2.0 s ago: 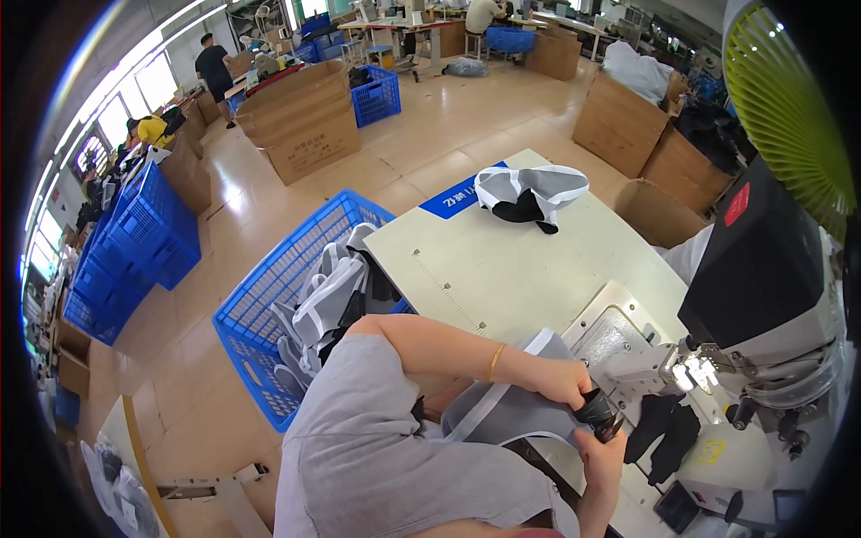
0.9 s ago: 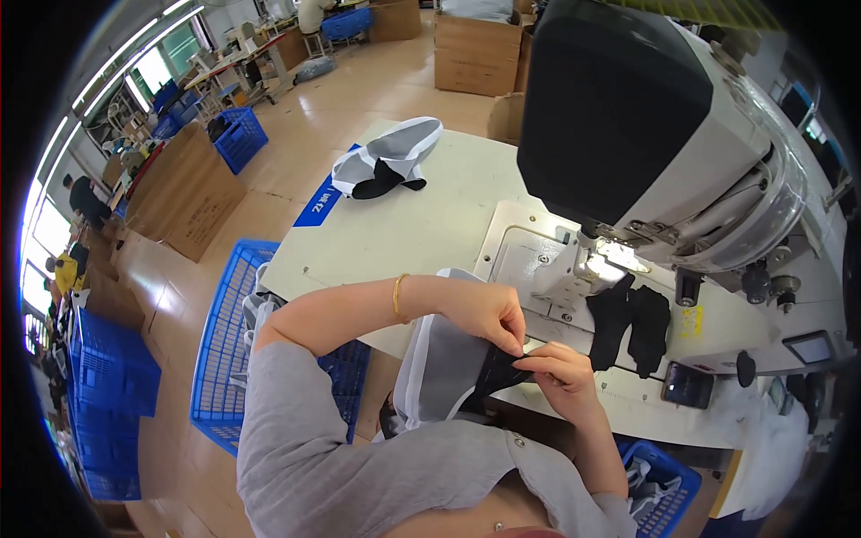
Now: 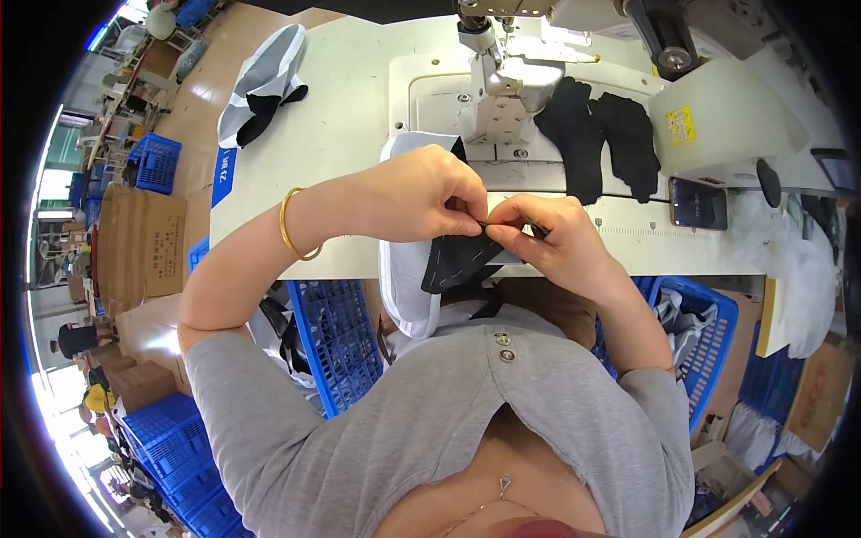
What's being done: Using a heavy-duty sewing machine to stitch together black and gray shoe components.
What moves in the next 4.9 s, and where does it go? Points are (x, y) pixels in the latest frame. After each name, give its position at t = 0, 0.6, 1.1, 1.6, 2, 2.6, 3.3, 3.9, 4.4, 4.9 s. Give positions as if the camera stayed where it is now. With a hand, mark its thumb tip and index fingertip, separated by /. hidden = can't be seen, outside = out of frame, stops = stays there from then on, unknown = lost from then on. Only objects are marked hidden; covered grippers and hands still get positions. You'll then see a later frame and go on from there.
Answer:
gray and white shoe upper with black lining: (424, 256) (426, 260) (437, 243) (439, 236) (435, 256) (431, 250) (392, 136) (399, 103) (401, 102) (440, 88)
metal thread snips: (527, 230) (519, 232) (515, 252) (526, 236) (526, 240) (535, 238) (550, 139) (564, 121) stops
left hand: (469, 231)/(470, 224) (461, 229)/(466, 215) (471, 211)/(465, 232) (474, 222)/(472, 214) (482, 237)/(479, 225) (465, 224)/(462, 217) (473, 72)/(483, 63) (470, 55)/(478, 75) (449, 51)/(462, 70) (415, 72)/(419, 51)
right hand: (496, 233)/(497, 227) (495, 238)/(497, 228) (497, 245)/(501, 231) (503, 244)/(503, 232) (502, 244)/(507, 234) (510, 240)/(513, 236) (508, 129)/(505, 130) (519, 105)/(510, 111) (516, 112)/(506, 110) (509, 113)/(500, 109)

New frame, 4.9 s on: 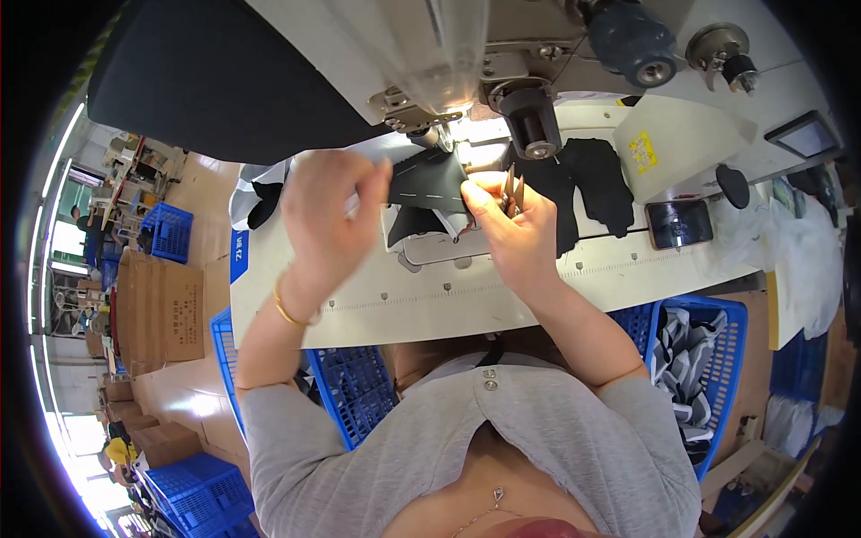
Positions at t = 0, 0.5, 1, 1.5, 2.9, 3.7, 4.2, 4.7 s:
gray and white shoe upper with black lining: (404, 179) (358, 171) (368, 156) (369, 156) (381, 153) (373, 166) (379, 232) (376, 234)
metal thread snips: (513, 192) (509, 200) (493, 194) (497, 199) (492, 209) (462, 234) (447, 246) (422, 246)
left hand: (379, 172)/(379, 152) (448, 216)/(450, 192) (439, 203)/(440, 185) (441, 209)/(446, 189) (433, 216)/(408, 166) (385, 207)/(396, 183) (410, 294)/(412, 279) (411, 297)/(414, 286)
right hand: (465, 191)/(458, 187) (466, 198)/(454, 199) (451, 196)/(438, 195) (456, 203)/(439, 183) (462, 210)/(442, 184) (466, 266)/(463, 276) (443, 256)/(453, 242) (418, 259)/(431, 250)

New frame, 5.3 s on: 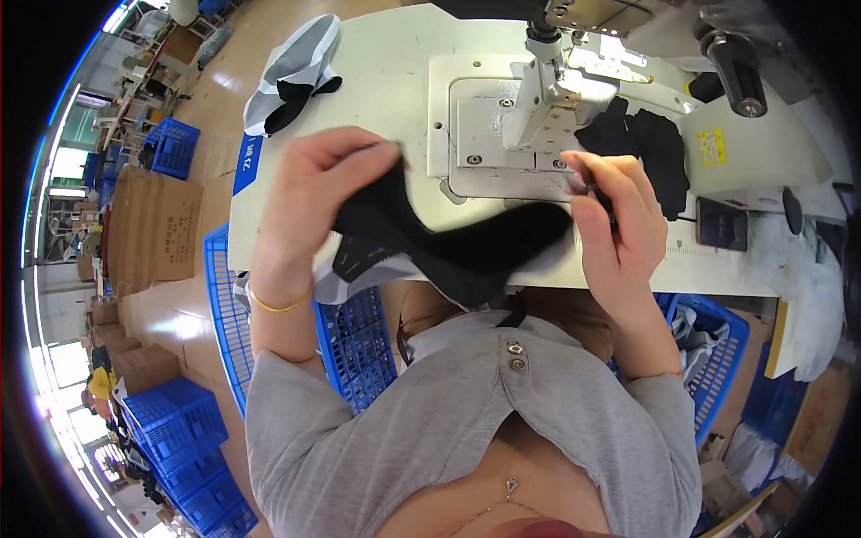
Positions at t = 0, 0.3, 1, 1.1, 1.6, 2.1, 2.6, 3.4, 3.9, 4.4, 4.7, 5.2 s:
gray and white shoe upper with black lining: (430, 249) (472, 261) (486, 270) (486, 270) (499, 243) (497, 234) (494, 260) (504, 253) (509, 261) (309, 227) (228, 299) (281, 280)
metal thread snips: (592, 192) (527, 203) (520, 214) (520, 215) (539, 209) (576, 193) (565, 161) (533, 230) (520, 223) hidden hidden hidden
left hand: (389, 151)/(397, 155) (482, 172)/(474, 195) (502, 196)/(492, 215) (504, 196)/(492, 215) (501, 133)/(494, 128) (461, 197)/(461, 191) (507, 210)/(523, 166) (498, 182)/(501, 175) (505, 187)/(508, 180) (256, 211)/(253, 204) (207, 290)/(202, 286) (323, 281)/(299, 275)
right hand: (558, 192)/(572, 159) (524, 226)/(540, 196) (526, 233)/(542, 208) (526, 234)/(542, 209) (518, 224)/(521, 218) (541, 192)/(551, 179) (545, 171)/(543, 171) (520, 245)/(543, 221) (508, 241)/(530, 221) (589, 220)/(578, 214) (542, 209)/(533, 205) (503, 234)/(502, 226)

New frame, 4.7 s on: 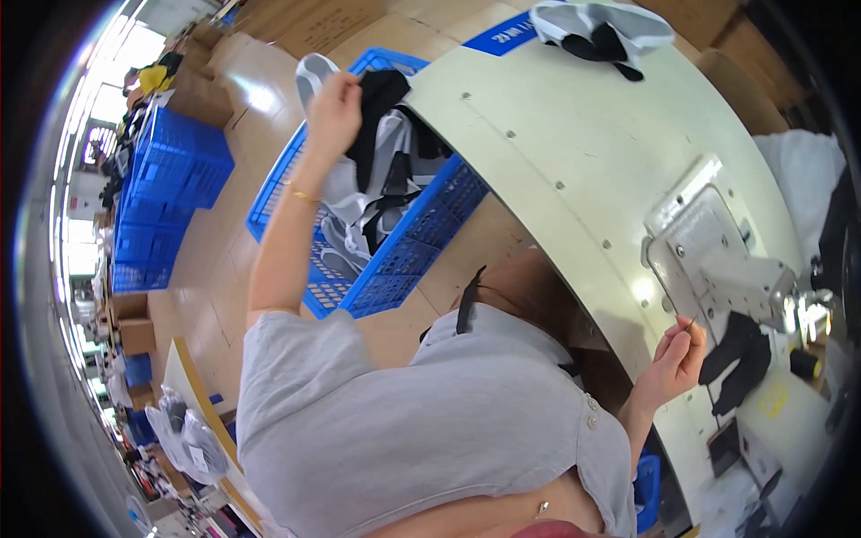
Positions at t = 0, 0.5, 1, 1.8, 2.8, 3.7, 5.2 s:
gray and white shoe upper with black lining: (366, 114) (401, 143) hidden hidden hidden hidden hidden
metal thread snips: hidden hidden (651, 328) (681, 338) (691, 353) (671, 357) (751, 421)
gray and white shoe upper with black lining: (601, 31) (601, 31) (613, 31) (627, 306) (619, 319) (601, 320) (621, 340)
black fabric piece: (727, 346) (727, 346) (727, 346) (727, 346) (727, 346) (727, 346) (727, 388)
left hand: (357, 88)/(354, 81) (435, 179)/(418, 154) (567, 36)/(574, 16) (697, 286)/(696, 273) (648, 299)/(664, 303) (691, 299)/(663, 298) (693, 297)/(690, 305)
right hand: (683, 331)/(678, 321) (645, 316)/(650, 311) (638, 310)/(651, 311) (672, 313)/(698, 304) (679, 330)/(681, 326) (655, 347)/(660, 336) (735, 395)/(736, 393)

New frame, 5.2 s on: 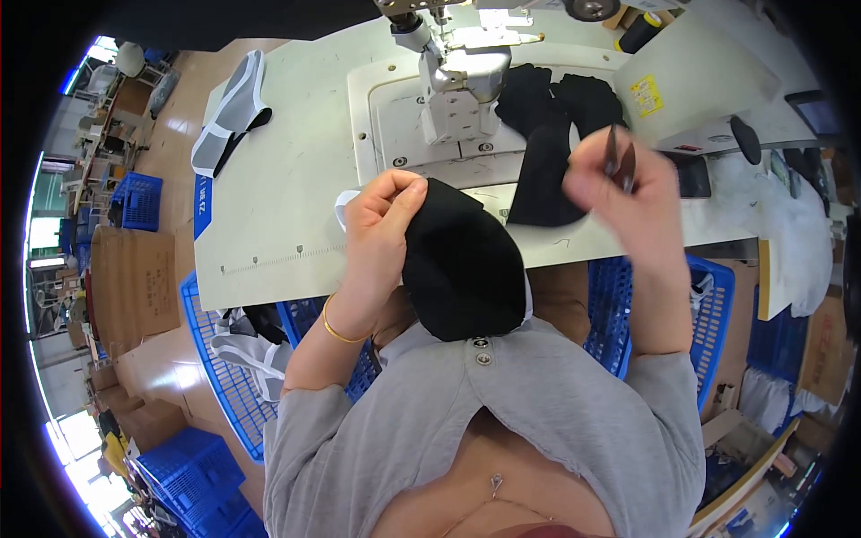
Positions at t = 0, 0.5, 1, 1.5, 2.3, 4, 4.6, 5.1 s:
metal thread snips: (620, 159) (496, 205) (494, 207) (493, 209) (509, 220) (503, 112) stops
gray and white shoe upper with black lining: (457, 262) (454, 276) (456, 275) (456, 277) (456, 274) (427, 196) (422, 191) (429, 171)
black fabric piece: (545, 182) (449, 231) (452, 231) (452, 232) (440, 228) (416, 66) (401, 68) (394, 55)
left hand: (421, 184)/(430, 189) (423, 197)/(436, 197) (433, 203)/(437, 194) (432, 205)/(436, 194) (424, 200)/(425, 191) (428, 143)/(445, 93) (417, 140)/(437, 107) (420, 119)/(440, 81)
right hand: (561, 173)/(566, 168) (473, 220)/(476, 221) unknown

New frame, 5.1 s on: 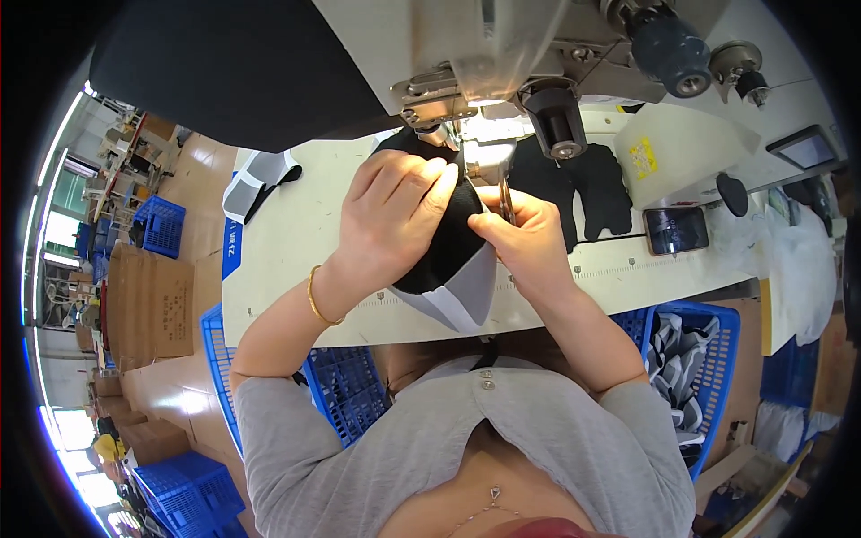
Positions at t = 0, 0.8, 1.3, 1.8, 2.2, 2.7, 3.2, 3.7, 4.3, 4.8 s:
metal thread snips: (506, 199) (503, 197) (507, 180) (512, 192) (493, 271) (484, 294) (482, 259) (498, 252) (574, 184) (478, 266)
gray and white shoe upper with black lining: (441, 249) (446, 245) (447, 234) (432, 225) (383, 263) (420, 288) (429, 295) (431, 288) (433, 289) (426, 300)
black fabric piece: (410, 145) (413, 146) (401, 140) (405, 157) (399, 222) (437, 244) (483, 297) (484, 317) (486, 314) hidden
black fabric piece: (601, 190) (601, 190) (601, 190) (601, 190) (601, 190) (601, 190) (601, 190) (601, 190) (589, 168) (475, 311)
left hand: (433, 203)/(449, 172) (438, 202)/(449, 174) (435, 185)/(443, 160) (390, 173)/(376, 145) (382, 247)/(392, 219) (407, 262)/(421, 252) (420, 285)/(449, 262) (416, 250)/(419, 256) (423, 237)/(417, 249) (421, 242)/(421, 253)
right hand: (473, 219)/(456, 202) (473, 215)/(457, 198) (480, 196)/(465, 185) (484, 191)/(487, 197) (451, 272)/(444, 226) (481, 304)/(462, 275) (465, 267)/(470, 249) (481, 249)/(488, 256) (563, 195)/(572, 182) (458, 276)/(462, 268)

